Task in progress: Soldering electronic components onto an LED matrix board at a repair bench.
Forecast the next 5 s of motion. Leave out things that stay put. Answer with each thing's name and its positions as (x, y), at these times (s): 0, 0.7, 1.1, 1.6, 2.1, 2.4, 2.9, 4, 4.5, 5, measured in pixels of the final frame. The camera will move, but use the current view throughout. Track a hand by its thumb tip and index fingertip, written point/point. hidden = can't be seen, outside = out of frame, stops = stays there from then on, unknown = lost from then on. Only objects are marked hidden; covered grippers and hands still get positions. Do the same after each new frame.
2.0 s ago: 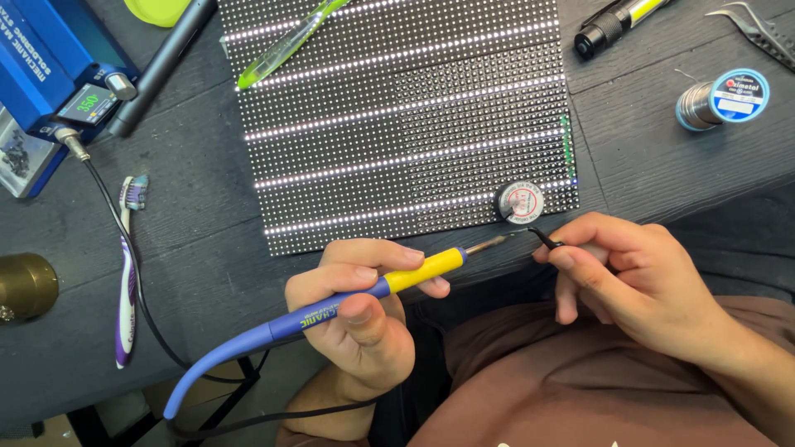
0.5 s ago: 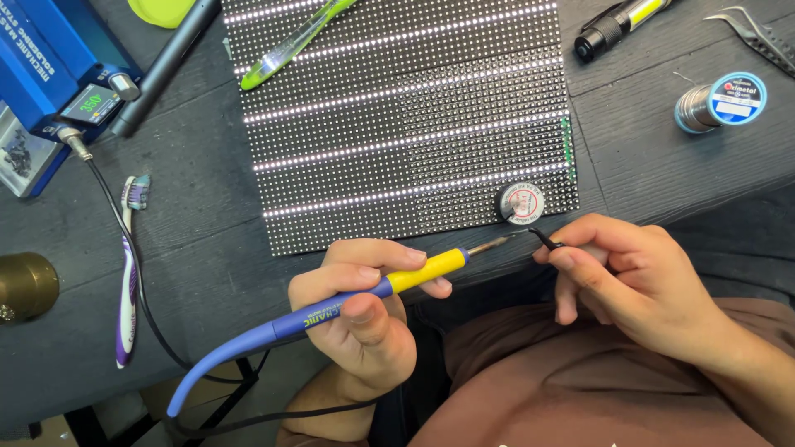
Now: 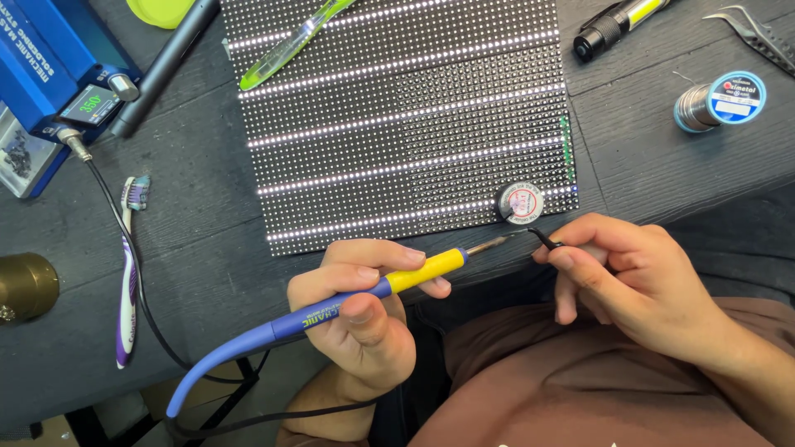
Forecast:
blue and yellow soldering iron: (383, 287) (384, 288) (384, 287) (384, 288) (381, 287) (381, 287) (379, 290) outside outside outside
left hand: (352, 302)/(365, 275) (354, 302)/(363, 275) (354, 302)/(363, 275) (354, 302)/(363, 275) (351, 306)/(362, 275) (350, 304)/(362, 278) (349, 305)/(361, 279) outside outside outside

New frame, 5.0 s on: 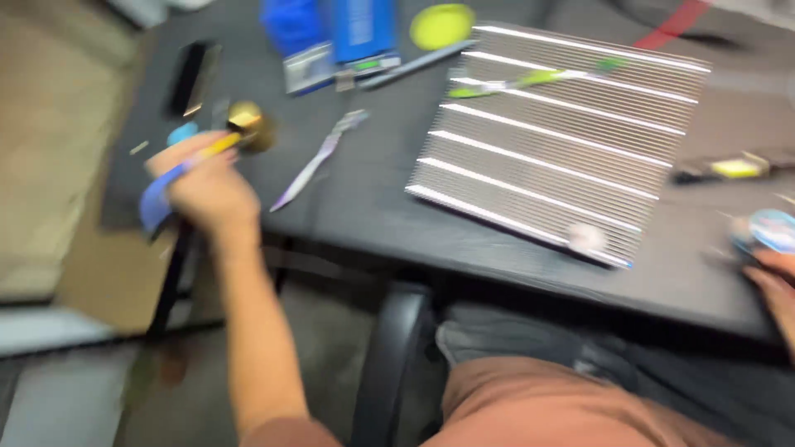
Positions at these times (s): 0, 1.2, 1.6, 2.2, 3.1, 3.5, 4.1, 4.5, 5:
blue and yellow soldering iron: (189, 163) (605, 191) (631, 155) outside outside (761, 295) (745, 304) stops
black tweezers: hidden (752, 258) (791, 263) (791, 263) (626, 213) (562, 193) (561, 202) stops
small copper wire spool with white label: (585, 238) (570, 242) (596, 211) stops
left hand: (224, 151)/(211, 143) (632, 254)/(622, 222) (671, 216)/(663, 184) outside (698, 264)/(732, 241) (603, 187)/(604, 180) (596, 192)/(609, 184) (597, 190)/(608, 186) (603, 192)/(608, 185)

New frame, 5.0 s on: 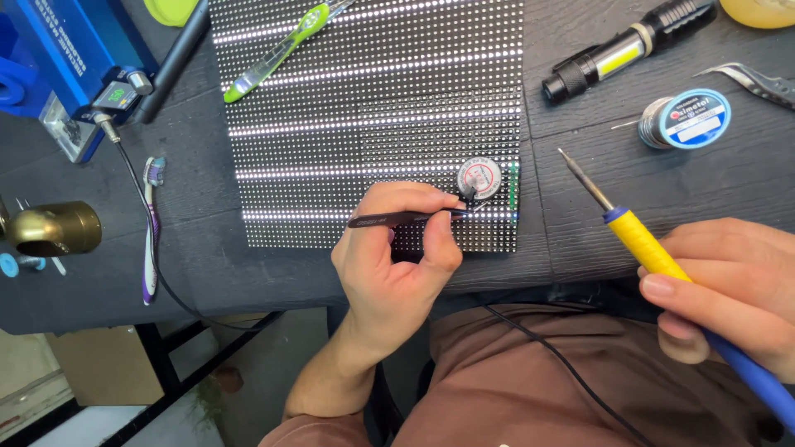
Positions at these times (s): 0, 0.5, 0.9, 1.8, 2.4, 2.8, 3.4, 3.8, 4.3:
blue and yellow soldering iron: (683, 288) (686, 302) (678, 293) (683, 283) (680, 284) (691, 283) (696, 277) (687, 268) (646, 288)
black tweezers: (407, 217) (442, 234) (444, 226) (411, 207) (333, 146) (426, 205) (471, 203) (467, 207) (458, 204)
small copper wire spool with white label: (478, 179) (478, 179) (478, 179) (463, 157) (435, 161) stops
left hand: (441, 211)/(439, 205) (482, 217)/(478, 211) (497, 207)/(488, 198) (462, 185)/(455, 181) (372, 141)/(373, 129) (479, 189)/(483, 179) (522, 178)/(522, 173) (517, 180)/(520, 172) (497, 176)/(494, 168)
right hand: (667, 325)/(647, 278) (664, 365)/(648, 289) (649, 348)/(642, 283) (658, 341)/(648, 271) (658, 341)/(650, 272) (668, 338)/(657, 272) (688, 358)/(667, 263) (698, 344)/(677, 264) (688, 386)/(644, 305)

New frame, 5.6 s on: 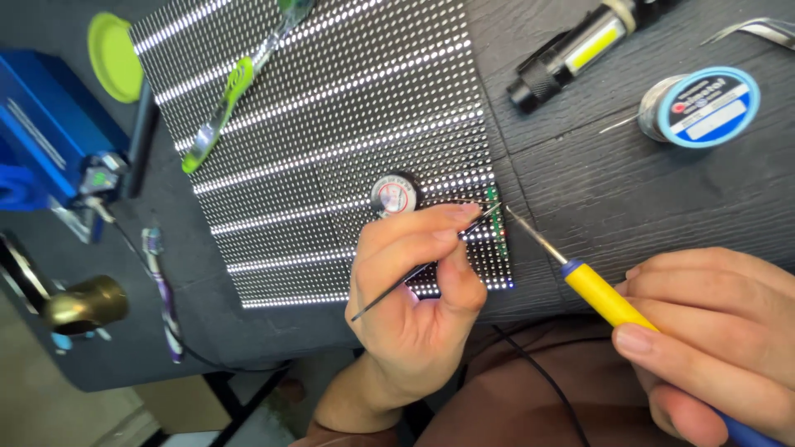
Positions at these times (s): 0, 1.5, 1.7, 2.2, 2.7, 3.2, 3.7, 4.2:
blue and yellow soldering iron: (648, 335) (677, 317) (677, 315) (672, 316) (672, 316) (667, 316) stops
black tweezers: (420, 268) (483, 238) stops
left hand: (451, 245)/(446, 241) (497, 225)/(492, 224) (499, 225)/(492, 224) (500, 225)/(493, 224) (500, 227)/(493, 222) (499, 226)/(492, 224) (492, 228)/(491, 226) (500, 226)/(493, 226)
right hand: outside/(632, 340) (687, 379)/(642, 317) (692, 384)/(640, 314) (688, 389)/(636, 311) (685, 386)/(636, 311) (681, 388)/(631, 313) stops

